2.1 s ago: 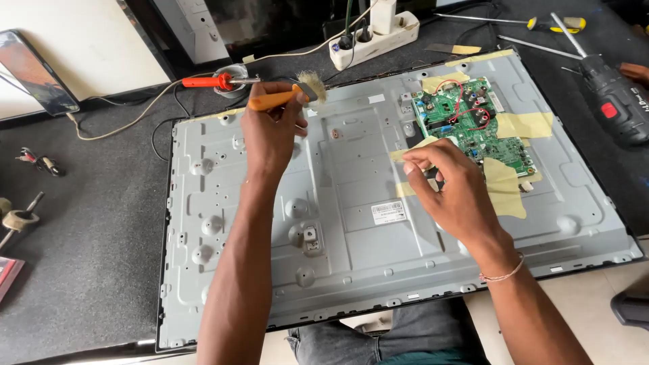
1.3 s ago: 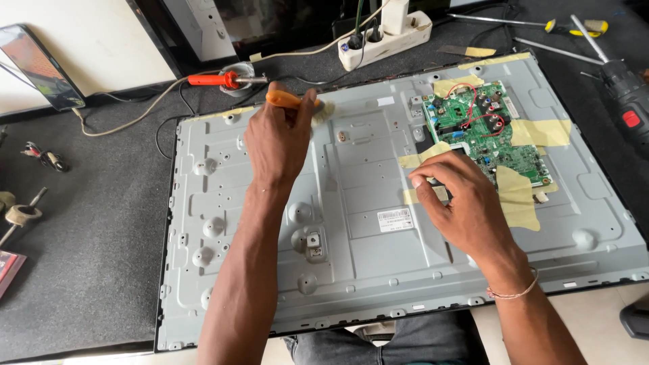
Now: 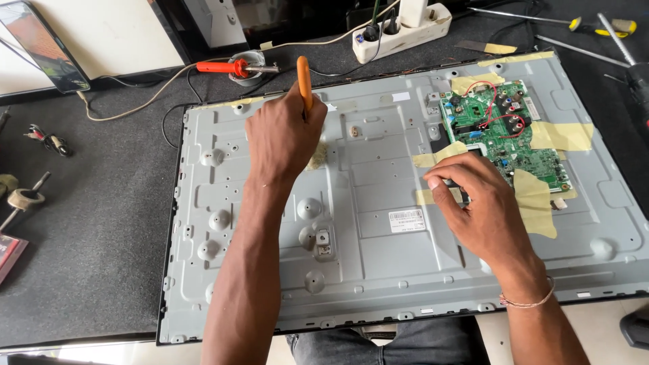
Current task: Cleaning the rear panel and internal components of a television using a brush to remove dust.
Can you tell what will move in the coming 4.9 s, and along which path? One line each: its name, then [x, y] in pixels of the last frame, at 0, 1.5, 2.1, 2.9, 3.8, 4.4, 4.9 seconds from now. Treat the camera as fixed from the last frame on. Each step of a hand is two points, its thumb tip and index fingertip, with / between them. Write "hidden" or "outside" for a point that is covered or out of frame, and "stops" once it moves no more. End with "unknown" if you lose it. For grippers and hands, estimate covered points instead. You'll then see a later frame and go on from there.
orange-handled paintbrush: [308, 112] [287, 110] [308, 119] [307, 123] [314, 105] [297, 143] [312, 178]
left hand: [312, 104]/[297, 120] [292, 91]/[280, 124] [324, 101]/[299, 141] [321, 104]/[321, 135] [340, 104]/[334, 116] [309, 149]/[307, 145] [324, 189]/[325, 185]

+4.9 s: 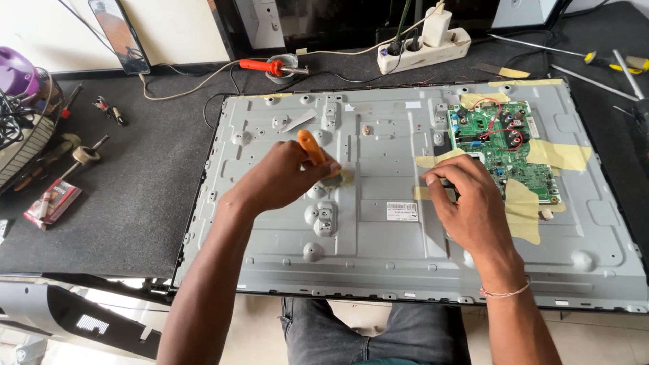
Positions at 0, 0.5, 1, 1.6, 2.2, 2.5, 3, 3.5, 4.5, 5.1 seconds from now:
orange-handled paintbrush: [321, 159] [304, 168] [300, 165] [291, 167] [286, 236] [300, 235] [268, 204] [272, 187] [268, 177] [268, 205]
left hand: [330, 168]/[332, 168] [316, 173]/[309, 177] [308, 168]/[300, 170] [307, 173]/[299, 177] [304, 238]/[305, 240] [317, 238]/[312, 245] [284, 197]/[261, 240] [285, 180]/[292, 186] [281, 173]/[267, 209] [277, 196]/[284, 225]

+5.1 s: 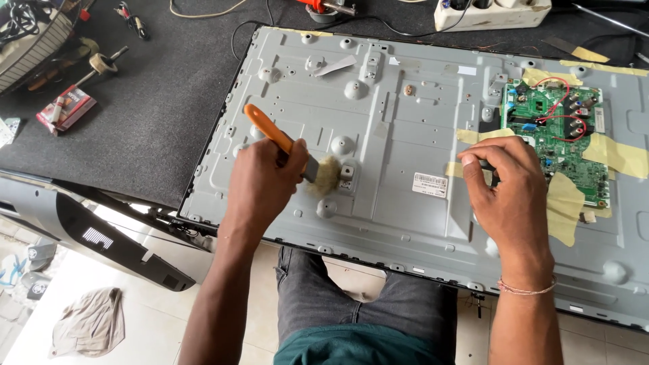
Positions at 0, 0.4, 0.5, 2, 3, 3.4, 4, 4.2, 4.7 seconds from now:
orange-handled paintbrush: [291, 150] [287, 152] [279, 141] [381, 182] [380, 132] [339, 125] [301, 172] [335, 194] [338, 211]
left hand: [302, 141]/[303, 175] [298, 142]/[301, 173] [293, 132]/[299, 153] [395, 181]/[387, 162] [385, 128]/[355, 154] [353, 124]/[324, 158] [320, 168]/[307, 163] [340, 191]/[347, 183] [340, 211]/[344, 204]

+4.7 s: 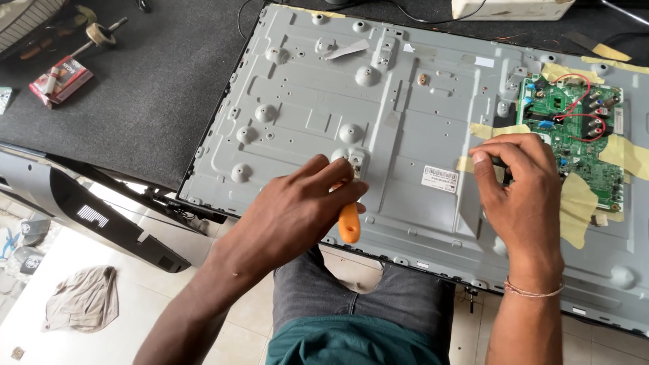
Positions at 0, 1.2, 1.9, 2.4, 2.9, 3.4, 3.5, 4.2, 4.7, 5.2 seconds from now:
orange-handled paintbrush: [348, 203] [344, 195] [358, 185] [357, 188] [372, 211] [342, 212] [364, 231] [342, 218] [383, 215] [386, 194]
left hand: [349, 202]/[354, 195] [333, 185]/[348, 171] [352, 177]/[348, 176] [348, 188]/[350, 182] [342, 185]/[349, 181] [342, 189]/[352, 166] [358, 196]/[365, 176] [352, 198]/[360, 172] [373, 204]/[381, 200] [399, 199]/[396, 181]

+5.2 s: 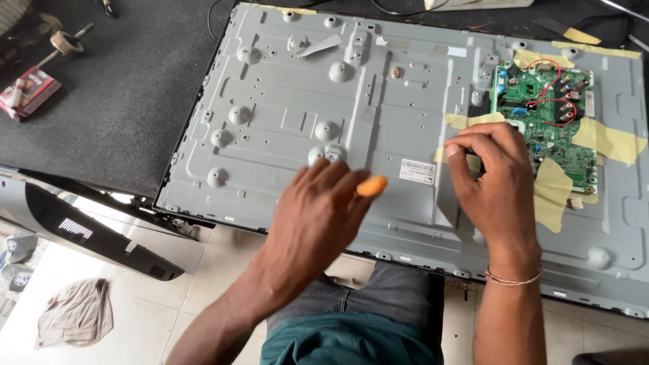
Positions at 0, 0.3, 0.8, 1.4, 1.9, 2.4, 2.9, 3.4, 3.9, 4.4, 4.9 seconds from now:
orange-handled paintbrush: [361, 190] [366, 95] [388, 101] [420, 115] [404, 194] [391, 226] [332, 267] [306, 289] [333, 255] [392, 265] [322, 266]
left hand: [375, 194]/[371, 176] [355, 96]/[361, 105] [385, 108]/[389, 108] [408, 115]/[412, 119] [403, 185]/[423, 164] [379, 214]/[412, 186] [341, 250]/[362, 210] [311, 272]/[323, 239] [344, 241]/[341, 229] [390, 273]/[405, 242] [338, 252]/[338, 233]

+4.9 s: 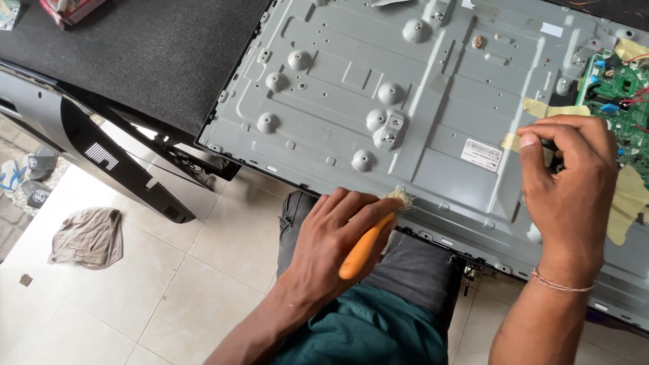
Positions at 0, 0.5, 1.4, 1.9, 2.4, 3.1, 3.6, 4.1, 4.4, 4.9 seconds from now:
orange-handled paintbrush: [374, 233] [315, 216] [247, 153] [275, 96] [162, 68] [160, 110] [153, 114] [162, 124] [167, 129] [304, 39]
left hand: [393, 222]/[399, 202] [343, 195]/[338, 187] [275, 136]/[264, 120] [289, 84]/[280, 92] [191, 71]/[184, 73] [186, 117]/[187, 116] [182, 124]/[188, 129] [192, 129]/[191, 125] [193, 132]/[194, 123] [308, 35]/[298, 67]

